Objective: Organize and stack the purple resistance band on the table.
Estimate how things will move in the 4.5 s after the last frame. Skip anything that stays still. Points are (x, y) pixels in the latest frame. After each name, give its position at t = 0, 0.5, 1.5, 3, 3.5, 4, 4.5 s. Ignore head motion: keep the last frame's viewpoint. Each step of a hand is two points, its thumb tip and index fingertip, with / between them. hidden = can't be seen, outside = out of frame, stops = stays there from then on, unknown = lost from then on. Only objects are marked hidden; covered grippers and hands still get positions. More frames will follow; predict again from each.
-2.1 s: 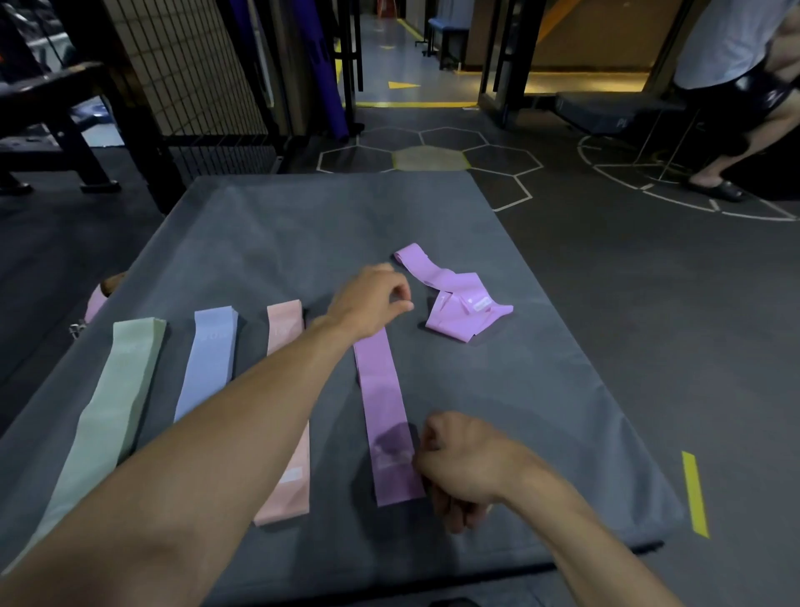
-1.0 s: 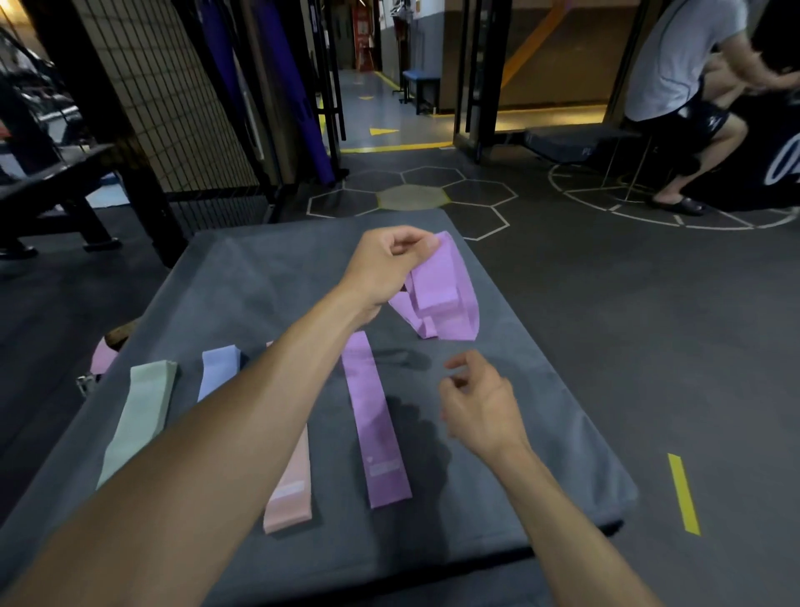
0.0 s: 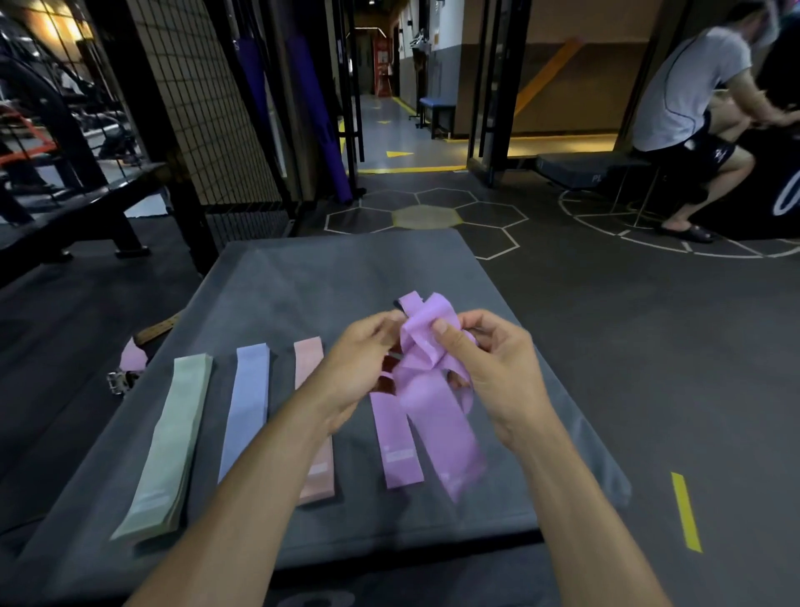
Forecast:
purple resistance band: (435, 388) (368, 400) (262, 435) (316, 465) (359, 376) (377, 387) (378, 391)
left hand: (403, 316)/(428, 342) (355, 306)/(370, 343) (316, 299)/(312, 318) (296, 319)/(298, 327) (346, 296)/(341, 300) (373, 329)/(368, 331) (375, 332)/(371, 336)
right hand: (437, 328)/(442, 341) (404, 336)/(401, 343) (324, 388)/(312, 359) (376, 515)/(370, 512) (391, 441)/(408, 429) (405, 456)/(425, 456) (398, 462)/(418, 468)

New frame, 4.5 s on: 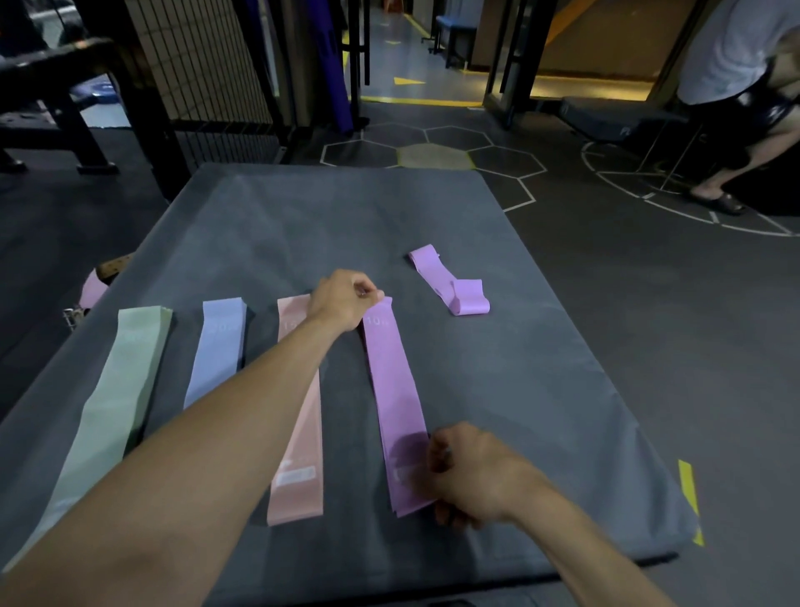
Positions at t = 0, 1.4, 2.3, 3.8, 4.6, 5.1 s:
purple resistance band: (448, 283) (448, 283) (491, 268) (311, 605) (373, 384) (393, 397)
left hand: (381, 294)/(375, 298) (432, 285)/(424, 297) (479, 171)/(474, 164) (285, 323)/(284, 329) (351, 250)/(348, 256) (374, 287)/(377, 292)
right hand: (409, 476)/(436, 490) (426, 446)/(451, 455) (511, 356)/(482, 377) (303, 514)/(309, 492) (382, 466)/(376, 460) (417, 443)/(416, 420)

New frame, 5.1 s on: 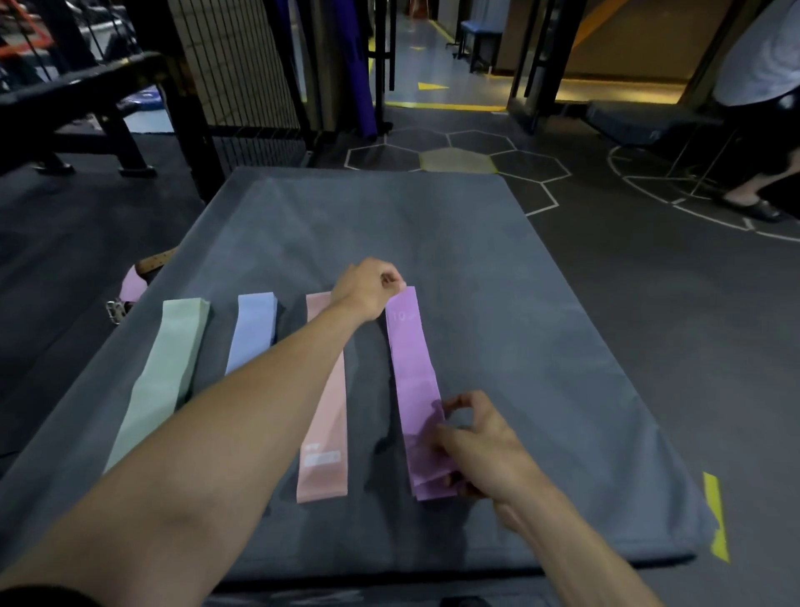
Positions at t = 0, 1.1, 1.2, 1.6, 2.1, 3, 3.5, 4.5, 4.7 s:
left hand: (398, 285)/(400, 291) (406, 284)/(405, 283) (426, 290)/(402, 289) (422, 294)/(404, 287) (390, 298)/(398, 301) (401, 282)/(398, 275) (396, 415)/(404, 412) (436, 465)/(435, 456) (430, 457)/(430, 453)
right hand: (437, 432)/(437, 411) (433, 435)/(471, 437) (431, 439)/(467, 428) (419, 455)/(461, 423) (426, 462)/(461, 432) (434, 454)/(457, 434) (460, 408)/(466, 414) (461, 463)/(455, 457) (465, 463)/(455, 465)

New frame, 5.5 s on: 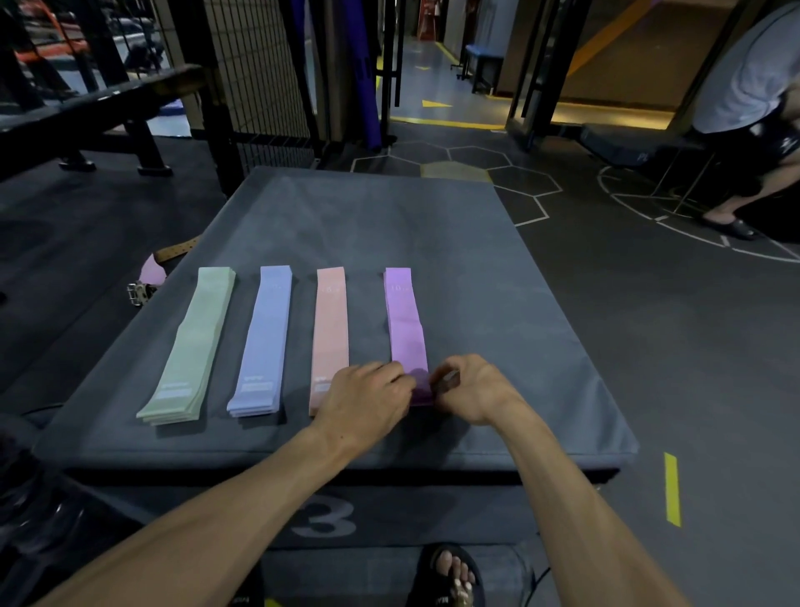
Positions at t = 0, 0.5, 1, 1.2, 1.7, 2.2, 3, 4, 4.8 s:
purple resistance band: (406, 333) (409, 333) (406, 335) (405, 337) (401, 334) (400, 323) (401, 355) (396, 383) (385, 335)
left hand: (396, 406)/(399, 400) (405, 404)/(399, 404) (396, 413)/(395, 409) (395, 406)/(391, 404) (396, 384)/(391, 383) (398, 353)/(390, 355) (402, 252)/(399, 253) (393, 249)/(389, 249) (376, 219)/(406, 208)
right hand: (438, 400)/(428, 388) (429, 387)/(434, 385) (418, 397)/(426, 393) (414, 402)/(422, 400) (417, 399)/(423, 393) (420, 364)/(429, 364) (438, 273)/(436, 264) (424, 267)/(429, 248) (425, 224)/(430, 217)

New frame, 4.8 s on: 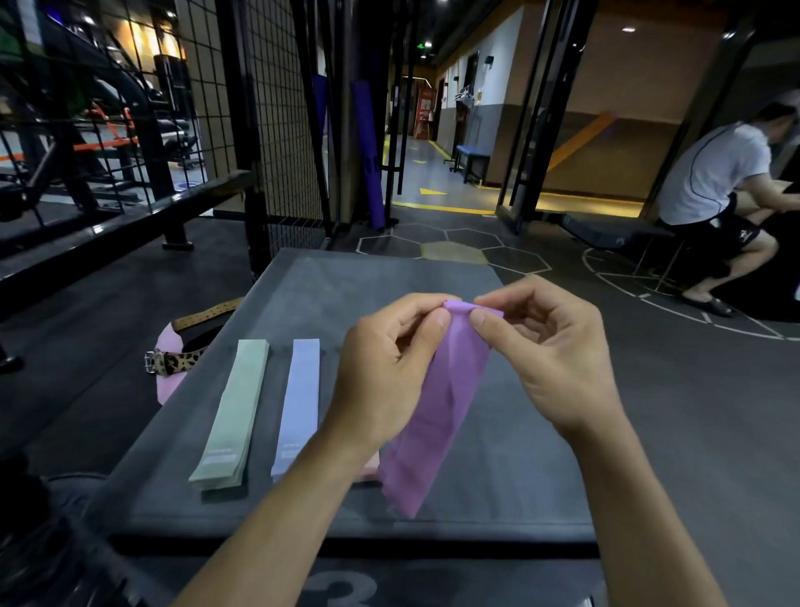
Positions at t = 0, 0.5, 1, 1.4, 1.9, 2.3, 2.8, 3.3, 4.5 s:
purple resistance band: (438, 403) (434, 418) (431, 414) (433, 398) (454, 381) (473, 377) (482, 404) (472, 425) (426, 460)
left hand: (436, 314)/(457, 306) (435, 322)/(452, 301) (436, 309)/(448, 302) (476, 419)/(488, 393) (459, 445)/(477, 447) (440, 468)/(445, 467) (422, 491)/(422, 500) (420, 454)/(423, 465) (407, 424)/(423, 418)
right hand: (473, 318)/(479, 314) (469, 320)/(472, 318) (461, 320)/(462, 314) (463, 293)/(464, 289) (482, 271)/(484, 272) (530, 266)/(527, 267) (555, 297)/(551, 295) (502, 356)/(503, 357) (419, 422)/(428, 429)

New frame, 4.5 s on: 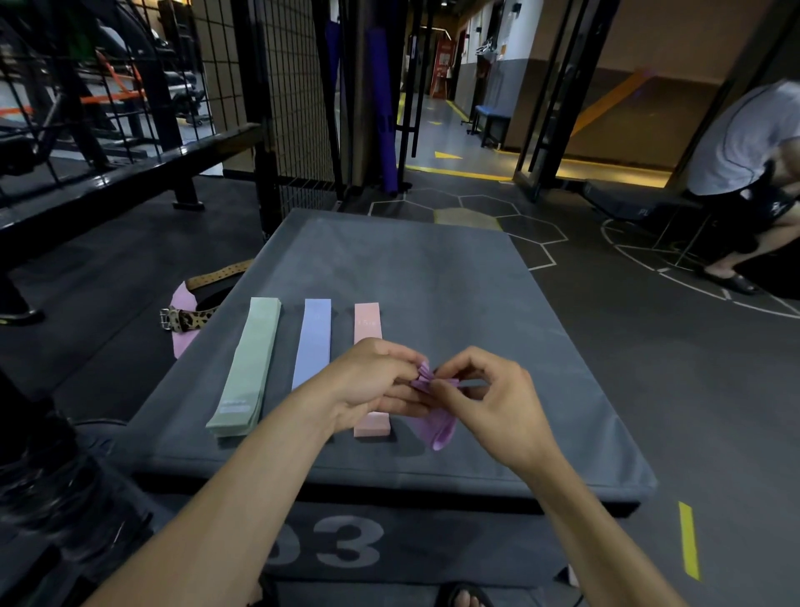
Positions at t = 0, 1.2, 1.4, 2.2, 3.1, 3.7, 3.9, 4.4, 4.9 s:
purple resistance band: (436, 417) (441, 392) (436, 377) (442, 353) (444, 361) (440, 358) stops
left hand: (418, 381)/(434, 377) (400, 357)/(424, 359) (406, 361)/(428, 335) (445, 375)/(423, 338) (445, 365)/(432, 353) (432, 366)/(424, 356) (430, 367)/(421, 357) (433, 369)/(421, 367) (427, 375)/(425, 373)
right hand: (431, 379)/(440, 387) (442, 359)/(443, 358) (455, 331)/(456, 331) (452, 330)/(445, 330) (451, 337)/(445, 334) (444, 328)/(444, 326) (445, 333)/(442, 329) (458, 378)/(462, 393) (457, 383)/(462, 400)

